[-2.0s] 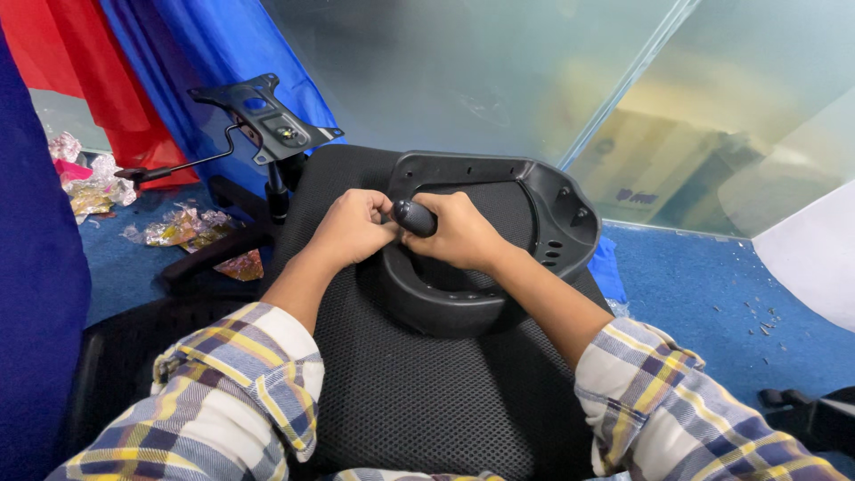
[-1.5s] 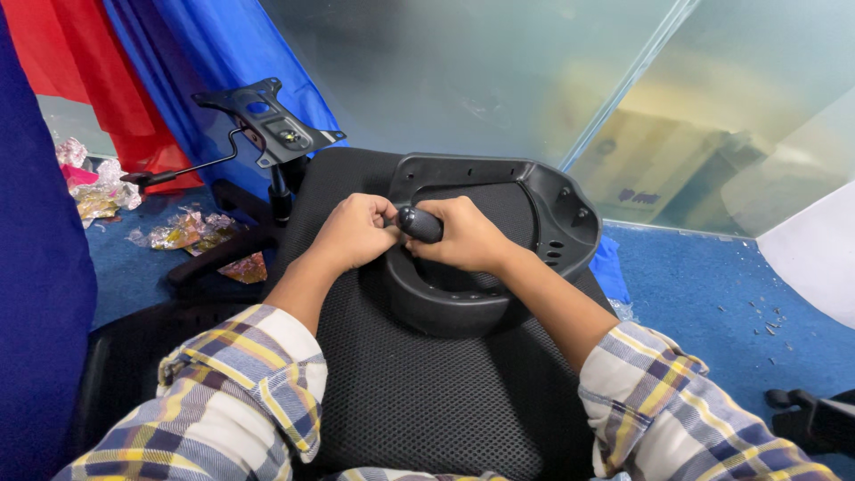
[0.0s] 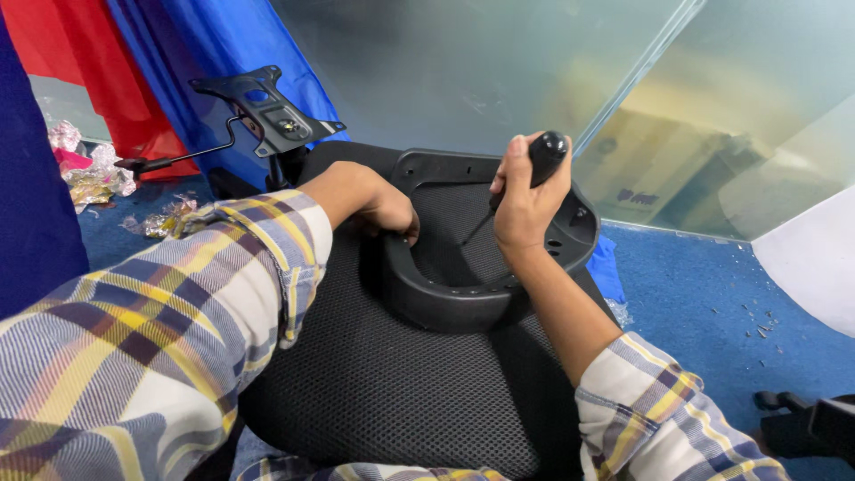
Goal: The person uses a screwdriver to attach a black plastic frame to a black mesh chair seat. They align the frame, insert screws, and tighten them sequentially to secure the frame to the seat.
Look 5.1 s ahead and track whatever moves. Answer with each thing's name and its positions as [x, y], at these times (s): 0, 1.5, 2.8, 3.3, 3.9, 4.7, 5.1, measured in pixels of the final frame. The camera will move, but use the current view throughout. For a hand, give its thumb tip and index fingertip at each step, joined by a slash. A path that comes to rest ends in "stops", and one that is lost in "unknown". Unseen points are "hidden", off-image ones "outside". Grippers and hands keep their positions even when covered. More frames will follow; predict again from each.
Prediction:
black-handled screwdriver: [514, 187] [486, 169] [464, 158] [477, 161] [481, 160] stops
right hand: [517, 136]/[524, 145] [559, 118]/[548, 87] [481, 95]/[502, 57] [510, 96]/[523, 70] [515, 94]/[526, 70] [521, 98]/[530, 77] [521, 96]/[530, 76]

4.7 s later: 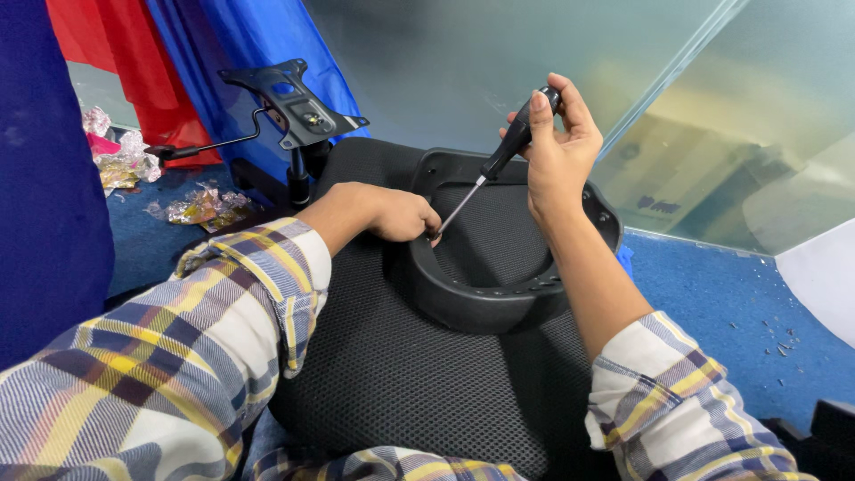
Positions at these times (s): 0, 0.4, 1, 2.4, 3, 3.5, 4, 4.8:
black-handled screwdriver: [497, 160] [496, 159] [480, 154] [477, 151] stops
right hand: [535, 95]/[545, 75] [536, 92]/[545, 74] [520, 84]/[526, 62] [513, 88]/[521, 63] [491, 96]/[522, 77] [495, 84]/[514, 62] [517, 81]/[520, 68] [480, 92]/[516, 76]

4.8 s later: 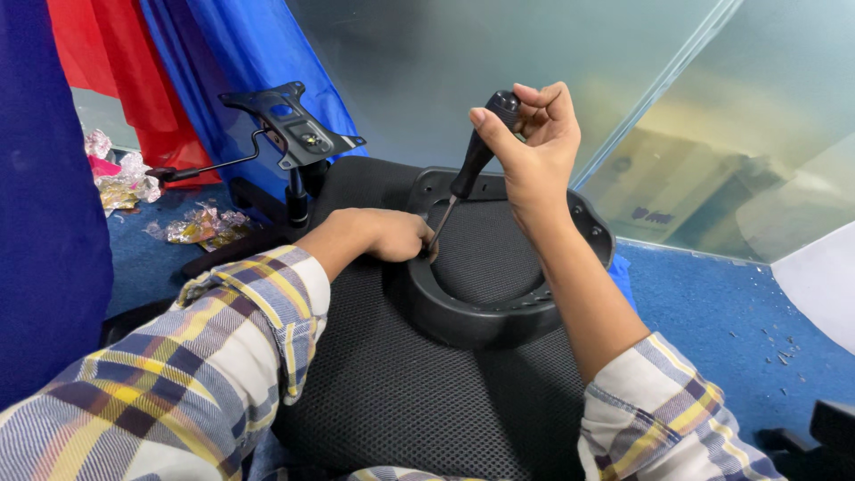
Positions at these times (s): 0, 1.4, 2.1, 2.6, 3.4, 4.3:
right hand: [478, 110]/[514, 94] [519, 114]/[523, 96] [500, 106]/[535, 107] [497, 110]/[512, 90] [510, 117]/[526, 110] [461, 154]/[483, 116]

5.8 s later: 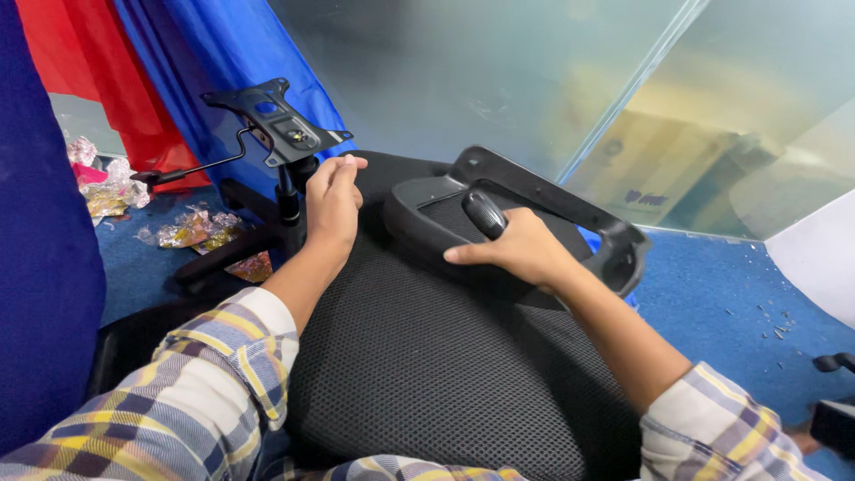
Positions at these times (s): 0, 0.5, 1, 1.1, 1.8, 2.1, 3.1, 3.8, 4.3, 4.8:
black-handled screwdriver: [492, 224] [485, 244] [497, 253] [501, 250] [492, 237] [490, 236] [484, 239] [437, 209] stops
black plastic armrest frame: [501, 270] [488, 289] [488, 296] [488, 296] [488, 296] [488, 296] [488, 296] [466, 286] stops
bunch of small screws: hidden hidden [427, 185] [436, 201] [442, 207] [442, 206] hidden hidden hidden hidden
left hand: [349, 158]/[367, 167] [355, 155]/[355, 141] [396, 149]/[423, 158] [397, 160]/[429, 175] [408, 160]/[437, 192] [404, 162]/[438, 192] [323, 151]/[340, 143] [372, 193]/[359, 218] [381, 196]/[368, 218] [385, 196]/[365, 223]
right hand: [456, 258]/[486, 252] [437, 225]/[444, 230] [467, 207]/[465, 216] [474, 201]/[476, 206] [453, 194]/[466, 205] [452, 196]/[465, 205] [447, 205]/[451, 208] [394, 201]/[396, 199] [394, 200]/[398, 200] [397, 204]/[400, 205]

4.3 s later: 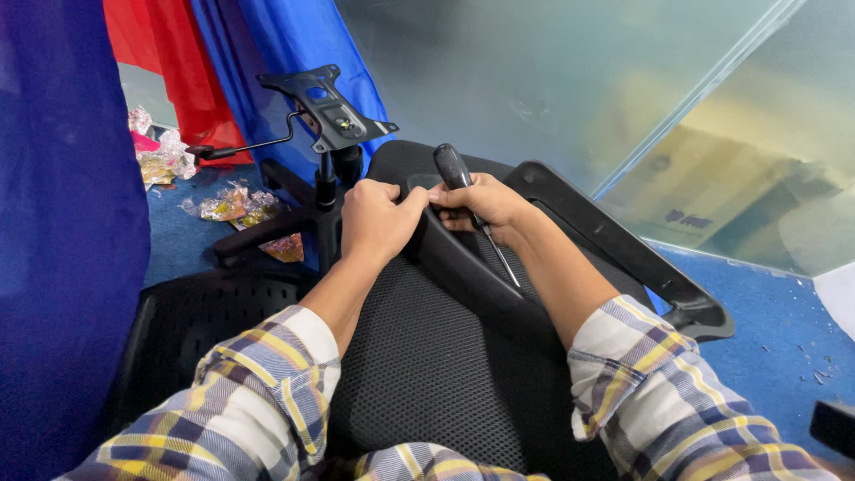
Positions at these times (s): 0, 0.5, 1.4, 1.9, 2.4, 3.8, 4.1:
black-handled screwdriver: [474, 212] [471, 214] [470, 209] [465, 202] [453, 202] [458, 208] [461, 208]
left hand: [419, 191]/[402, 213] [422, 191]/[399, 217] [423, 191]/[402, 217] [428, 189]/[402, 215] [417, 195]/[396, 200] [421, 190]/[420, 201] [423, 182]/[420, 194]
right hand: [430, 195]/[434, 196] [432, 200]/[435, 201] [433, 196]/[436, 201] [439, 202]/[434, 201] [445, 226]/[438, 217] [448, 234]/[427, 209] [451, 236]/[431, 212]

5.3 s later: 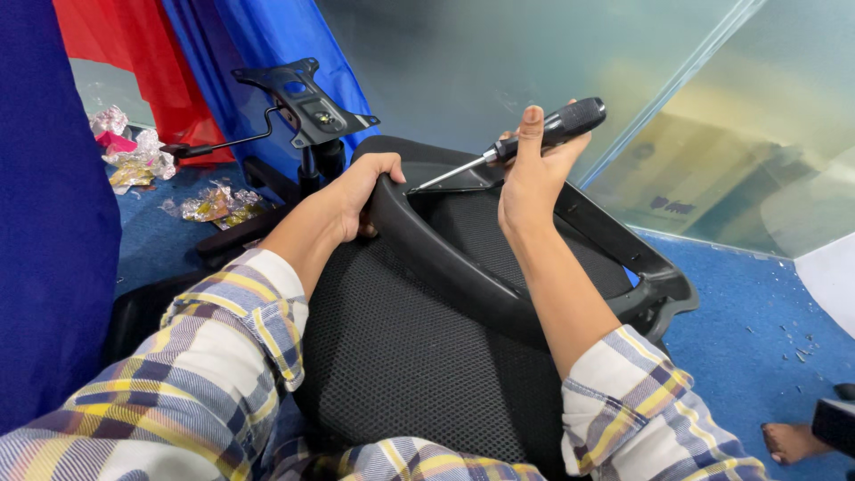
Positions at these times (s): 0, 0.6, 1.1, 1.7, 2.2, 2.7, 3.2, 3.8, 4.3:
black-handled screwdriver: [509, 147] [504, 146] [501, 136] [497, 125] [494, 128] stops
right hand: [534, 111]/[568, 102] [520, 110]/[565, 95] [524, 102]/[599, 69] [527, 94]/[585, 53] [543, 71]/[579, 53] [561, 60]/[578, 67] [547, 55]/[563, 43] [539, 80]/[562, 68] [536, 67]/[564, 63]

